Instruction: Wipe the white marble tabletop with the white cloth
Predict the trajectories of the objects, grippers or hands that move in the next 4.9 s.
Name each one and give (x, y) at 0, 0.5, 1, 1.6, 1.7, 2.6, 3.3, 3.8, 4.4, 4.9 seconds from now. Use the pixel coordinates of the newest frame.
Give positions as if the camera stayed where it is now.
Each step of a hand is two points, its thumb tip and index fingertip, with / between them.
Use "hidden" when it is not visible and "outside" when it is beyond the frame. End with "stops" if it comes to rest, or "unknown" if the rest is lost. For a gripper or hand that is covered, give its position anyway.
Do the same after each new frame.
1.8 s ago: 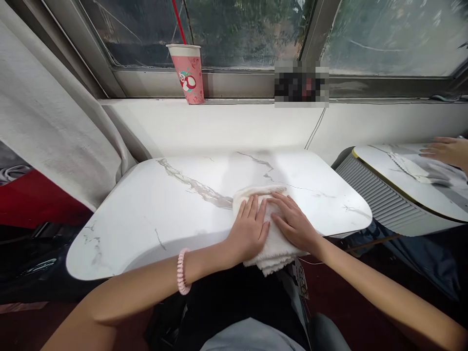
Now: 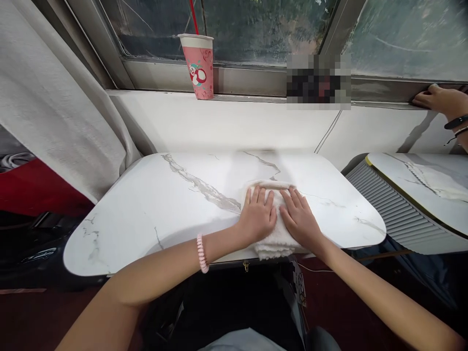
white cloth: (273, 218) (242, 196) (229, 167) (227, 168) (226, 174) (192, 219) (197, 165) (198, 171) (151, 229) (138, 195)
left hand: (275, 208)/(272, 193) (241, 182)/(241, 173) (227, 154)/(229, 149) (225, 156)/(226, 151) (223, 160)/(225, 154) (193, 203)/(195, 190) (198, 152)/(202, 149) (198, 157)/(202, 152) (150, 212)/(157, 197) (138, 182)/(146, 173)
right hand: (281, 206)/(279, 192) (249, 184)/(249, 174) (236, 157)/(236, 151) (235, 159)/(235, 152) (234, 163)/(234, 155) (199, 207)/(204, 190) (203, 154)/(208, 149) (205, 159)/(209, 153) (159, 214)/(167, 196) (145, 186)/(153, 174)

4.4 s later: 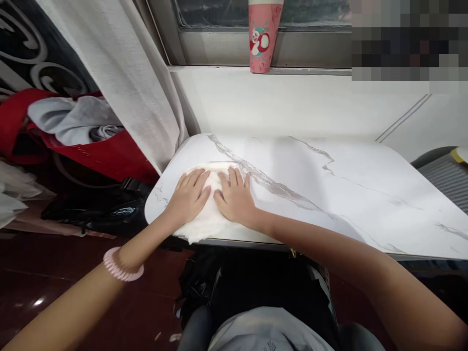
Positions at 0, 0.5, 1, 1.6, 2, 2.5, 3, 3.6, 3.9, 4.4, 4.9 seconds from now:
white cloth: (208, 202) (193, 170) (213, 148) (225, 202) (247, 200) (271, 154) (306, 202) (331, 193) (325, 164) (327, 153) (342, 165)
left hand: (209, 186)/(211, 173) (193, 158)/(197, 150) (213, 138)/(216, 132) (224, 189)/(221, 175) (247, 187)/(247, 174) (270, 144)/(271, 138) (308, 187)/(303, 174) (338, 183)/(331, 169) (332, 154)/(326, 146) (333, 141)/(329, 136) (349, 155)/(342, 147)
right hand: (217, 189)/(220, 173) (200, 162)/(204, 151) (220, 141)/(225, 134) (231, 193)/(234, 175) (253, 194)/(250, 174) (278, 149)/(273, 139) (314, 195)/(305, 177) (342, 181)/(331, 172) (335, 153)/(325, 148) (336, 141)/(326, 137) (354, 155)/(343, 149)

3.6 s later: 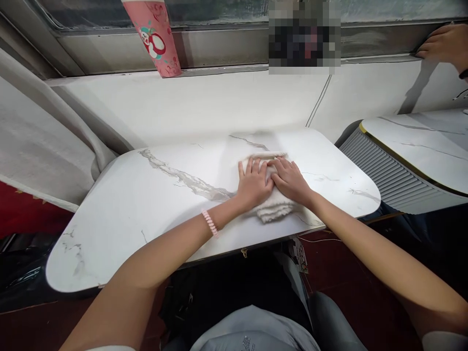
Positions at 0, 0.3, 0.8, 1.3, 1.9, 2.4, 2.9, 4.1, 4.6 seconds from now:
white cloth: (269, 186) (264, 158) (266, 147) (278, 156) (317, 196) (321, 170) (309, 144) (336, 190) (305, 176)
left hand: (271, 176)/(266, 163) (265, 149)/(262, 141) (266, 135)/(264, 130) (280, 146)/(275, 139) (320, 187)/(308, 170) (323, 160)/(315, 149) (313, 133)/(307, 128) unknown
right hand: (273, 173)/(266, 166) (268, 147)/(261, 143) (269, 135)/(262, 132) (284, 145)/(277, 140) (320, 182)/(310, 174) (324, 157)/(315, 153) (314, 133)/(306, 130) (341, 178)/(330, 169) (309, 165)/(300, 158)

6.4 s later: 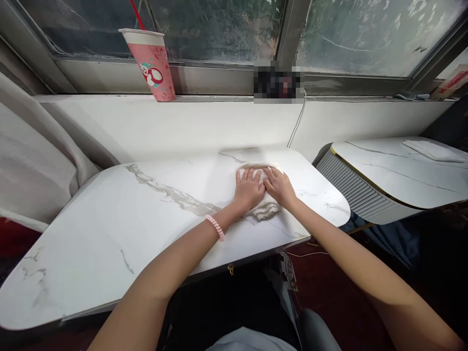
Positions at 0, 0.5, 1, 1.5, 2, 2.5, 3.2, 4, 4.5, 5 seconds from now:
white cloth: (261, 191) (246, 230) (227, 185) (220, 171) (220, 166) (220, 170) (205, 229) (177, 193) (181, 172) (180, 172)
left hand: (261, 182)/(259, 172) (245, 218)/(242, 203) (226, 173)/(228, 170) (218, 158)/(220, 156) (216, 152)/(218, 152) (215, 157)/(219, 155) (198, 211)/(203, 201) (174, 178)/(181, 173) (174, 158)/(180, 155) (174, 157)/(180, 154)
right hand: (265, 178)/(262, 169) (249, 214)/(239, 201) (230, 172)/(225, 168) (223, 158)/(218, 155) (222, 154)/(217, 150) (221, 159)/(218, 153) (203, 212)/(204, 197) (177, 180)/(181, 171) (181, 159)/(181, 155) (181, 158)/(182, 155)

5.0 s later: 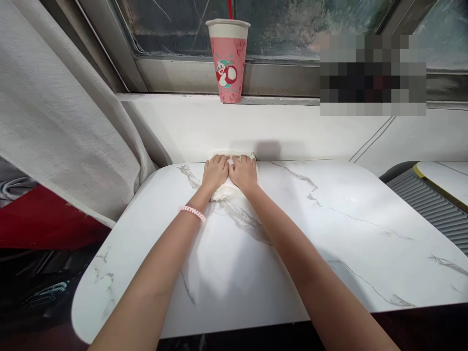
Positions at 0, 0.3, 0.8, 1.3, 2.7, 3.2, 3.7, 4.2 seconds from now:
white cloth: (229, 177) (230, 188) (223, 219) (215, 242) (192, 177) (192, 176) (188, 185) (170, 209)
left hand: (226, 162)/(230, 159) (226, 173)/(230, 168) (217, 202)/(224, 193) (207, 223)/(216, 210) (187, 164)/(194, 159) (187, 163)/(194, 158) (182, 171)/(189, 166) (164, 194)/(174, 185)
right hand: (234, 164)/(233, 160) (234, 175)/(233, 168) (226, 208)/(228, 196) (216, 228)/(220, 214) (190, 162)/(195, 161) (192, 162)/(196, 160) (188, 173)/(193, 169) (170, 197)/(178, 188)

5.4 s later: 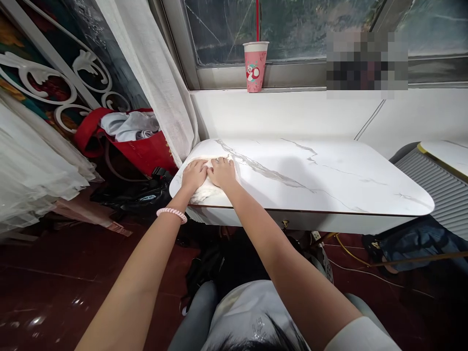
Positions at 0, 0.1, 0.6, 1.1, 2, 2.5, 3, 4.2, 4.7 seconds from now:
white cloth: (208, 180) (209, 180) (226, 161) (230, 152) (234, 151) (238, 160) (242, 174) (268, 163) (270, 152)
left hand: (204, 167)/(209, 162) (206, 166)/(210, 162) (222, 151)/(226, 148) (228, 141)/(231, 139) (231, 140)/(234, 138) (234, 149)/(238, 146) (238, 161)/(241, 157) (266, 150)/(267, 151) (268, 140)/(270, 139)
right hand: (209, 167)/(212, 163) (211, 166)/(214, 163) (227, 151)/(228, 149) (234, 141)/(234, 140) (238, 140)/(237, 140) (242, 150)/(241, 149) (247, 163)/(245, 161) (273, 150)/(270, 149) (276, 140)/(273, 140)

